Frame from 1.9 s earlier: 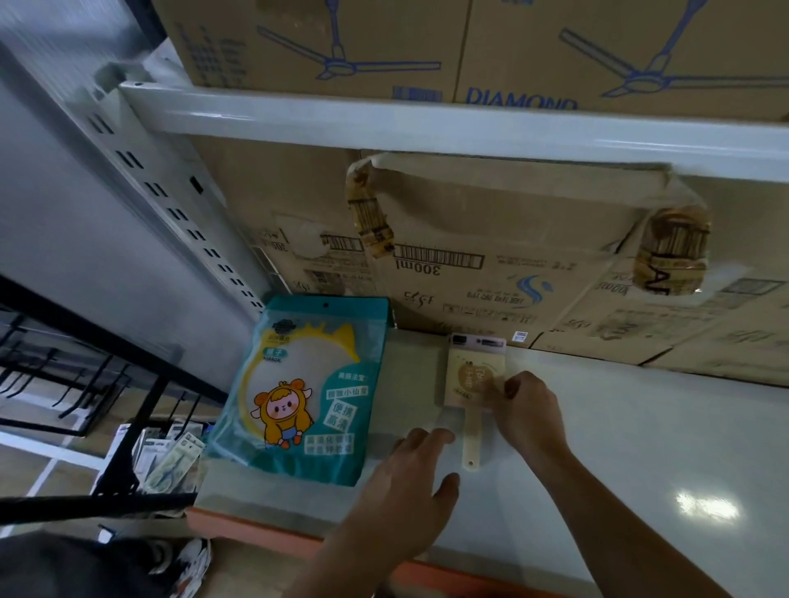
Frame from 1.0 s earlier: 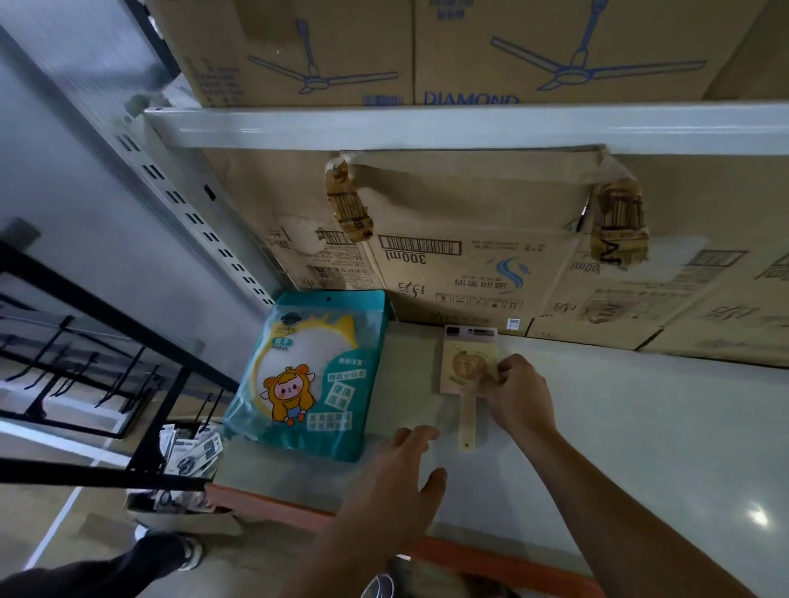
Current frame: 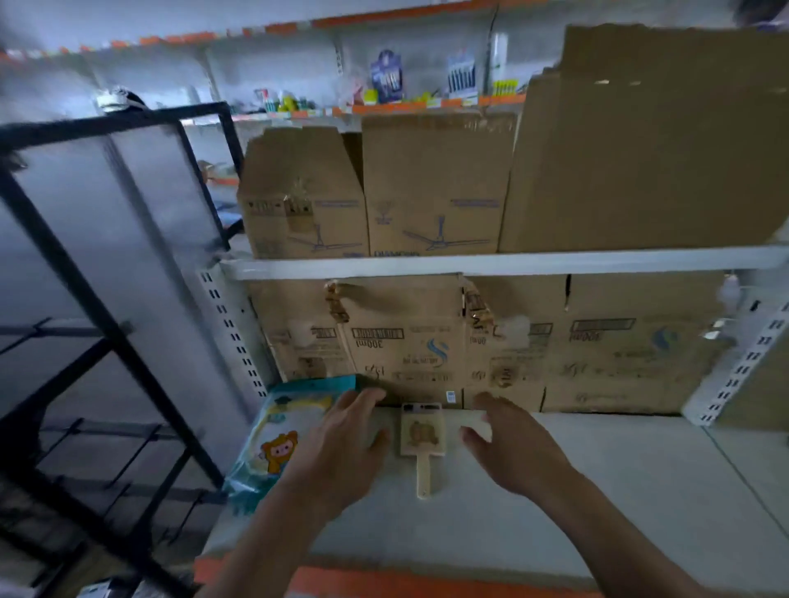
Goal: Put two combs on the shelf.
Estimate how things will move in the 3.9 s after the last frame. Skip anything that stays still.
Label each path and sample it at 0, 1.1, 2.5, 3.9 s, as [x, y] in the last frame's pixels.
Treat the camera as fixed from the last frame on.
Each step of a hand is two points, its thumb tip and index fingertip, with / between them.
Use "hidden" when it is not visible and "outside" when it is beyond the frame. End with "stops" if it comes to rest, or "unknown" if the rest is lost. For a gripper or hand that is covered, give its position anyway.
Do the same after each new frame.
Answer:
left hand: [389, 423]/[386, 384] outside/[369, 535] outside outside
right hand: [465, 423]/[472, 400] outside/[547, 591] unknown

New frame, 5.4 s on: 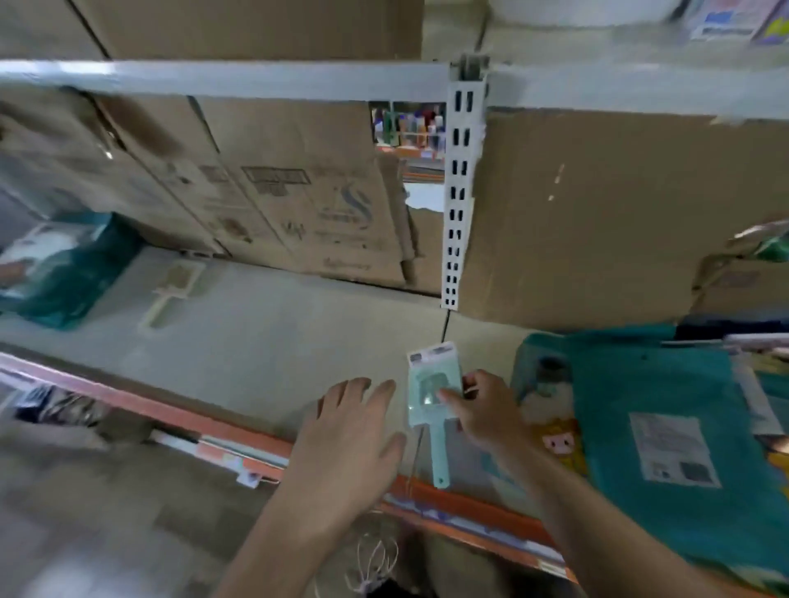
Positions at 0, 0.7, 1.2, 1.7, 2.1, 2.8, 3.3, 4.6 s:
green packaged comb: [434, 401] [420, 394] [420, 394] [420, 394] [420, 394] [420, 394] [426, 395] [384, 356]
blue packaged comb: hidden [761, 396] [784, 386] outside outside [492, 411] [502, 412] [536, 346]
left hand: [402, 424]/[393, 370] [556, 431]/[556, 368] [690, 430]/[680, 360] [744, 430]/[717, 355] [641, 431]/[616, 364] [420, 387]/[389, 370] [445, 399]/[402, 372] [388, 350]/[379, 320]
right hand: [437, 395]/[453, 402] [625, 403]/[632, 405] [779, 391]/outside outside outside [513, 406]/[522, 420] [515, 400]/[526, 405] [550, 327]/[543, 319]

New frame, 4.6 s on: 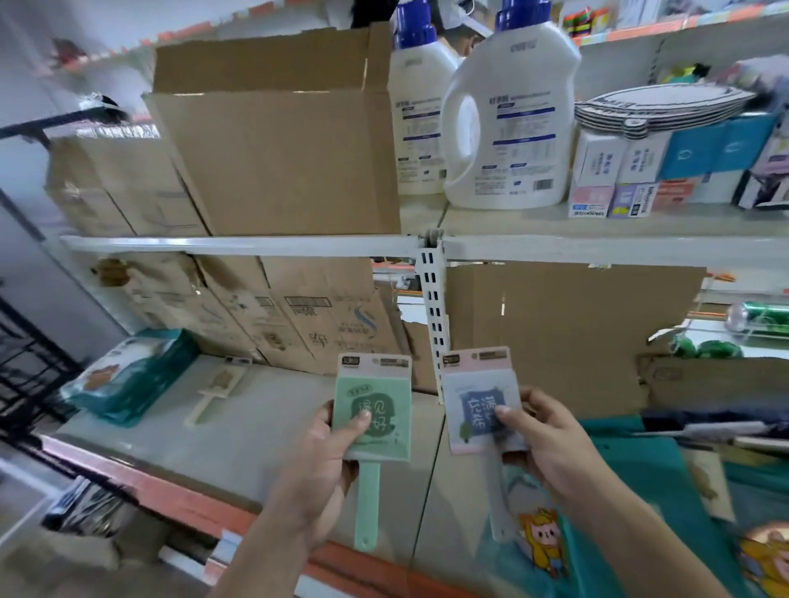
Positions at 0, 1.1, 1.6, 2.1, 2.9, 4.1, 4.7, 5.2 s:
green packaged comb: [371, 432] [61, 460] [112, 392] [187, 386] [215, 386] [174, 381] hidden hidden
blue packaged comb: [485, 424] [169, 440] [195, 378] [231, 397] [218, 406] [201, 373] [211, 381] [217, 383]
left hand: [372, 425]/[370, 405] [53, 451]/[81, 438] [107, 388]/[121, 377] [187, 385]/[192, 378] [211, 380]/[217, 377] [156, 384]/[167, 374] [154, 394]/[168, 380] [149, 391]/[164, 376]
right hand: [497, 410]/[494, 404] [183, 427]/[186, 421] [205, 369]/[207, 362] [242, 394]/[247, 390] [230, 404]/[231, 402] [212, 369]/[211, 369] [220, 372]/[225, 382] [224, 375]/[229, 387]

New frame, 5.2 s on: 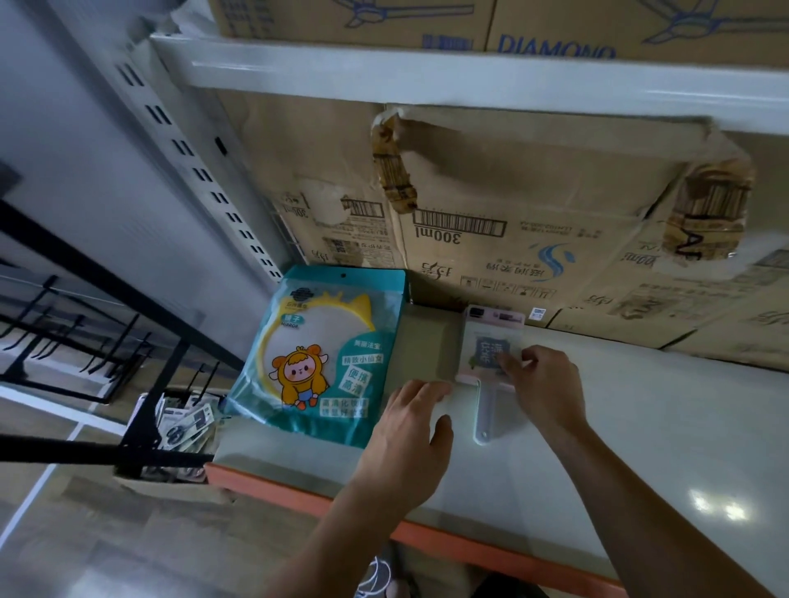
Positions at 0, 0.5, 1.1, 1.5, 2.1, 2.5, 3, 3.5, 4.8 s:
left hand: [447, 410]/[450, 373] [436, 447]/[439, 406] [454, 501]/[458, 440] outside unknown
right hand: [505, 350]/[512, 368] [504, 353]/[514, 380] [600, 528]/[639, 442] outside unknown

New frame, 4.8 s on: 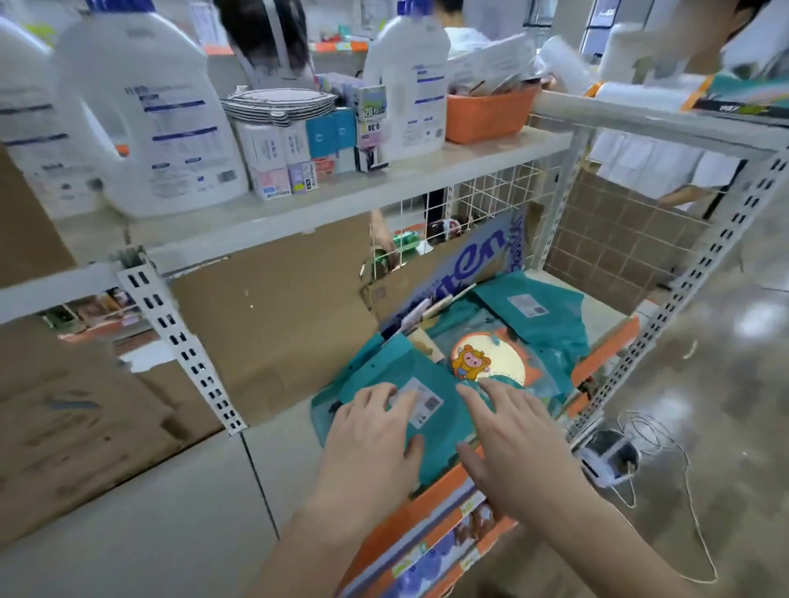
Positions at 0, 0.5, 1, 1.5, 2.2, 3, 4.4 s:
yellow packaged comb: [425, 345] [425, 345] [425, 345] [420, 336] [457, 309] [260, 511] [275, 507]
left hand: [422, 423]/[419, 377] [455, 362]/[440, 330] [444, 367]/[422, 343] [427, 386]/[401, 370] [437, 355]/[416, 336] [226, 536]/[201, 505] [389, 357]/[369, 342]
right hand: [463, 456]/[471, 397] [489, 366]/[486, 340] [466, 346]/[455, 333] [417, 339]/[431, 339] [466, 302]/[480, 301] [265, 476]/[275, 476] [408, 301]/[419, 318]

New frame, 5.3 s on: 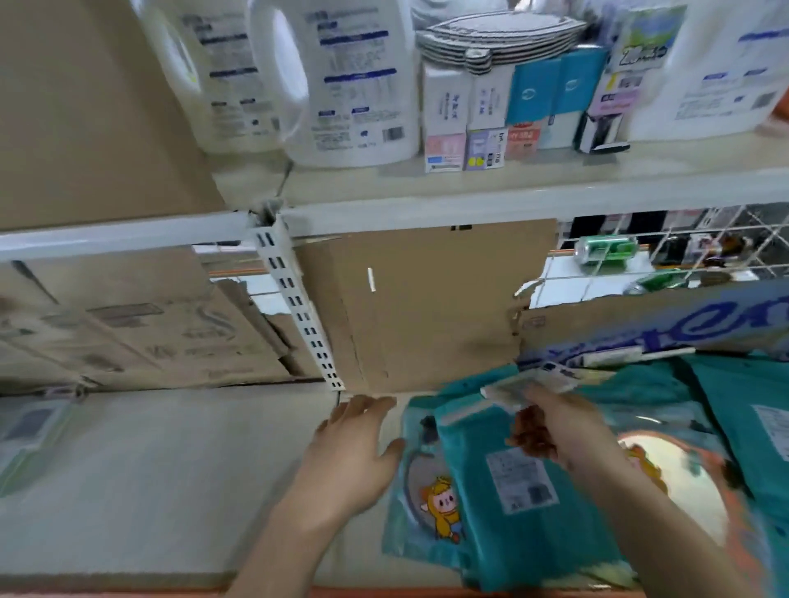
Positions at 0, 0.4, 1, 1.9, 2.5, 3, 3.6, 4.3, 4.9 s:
yellow packaged comb: [332, 489] [332, 489] [335, 484] [314, 445] [316, 428] [236, 481] outside outside outside
blue packaged comb: [518, 390] [386, 476] [389, 476] [409, 428] [444, 393] [377, 450] outside outside [1, 451]
left hand: [402, 434]/[395, 390] [304, 500]/[306, 465] [341, 478]/[308, 469] [313, 433]/[308, 417] [302, 427]/[298, 392] [215, 485]/[216, 446] outside outside outside
right hand: [521, 391]/[518, 420] [398, 473]/[410, 500] [409, 470]/[428, 502] [436, 418]/[434, 424] [466, 390]/[459, 375] [399, 422]/[391, 418] [11, 584]/[20, 557] [17, 430]/[23, 413] [45, 446]/[50, 438]

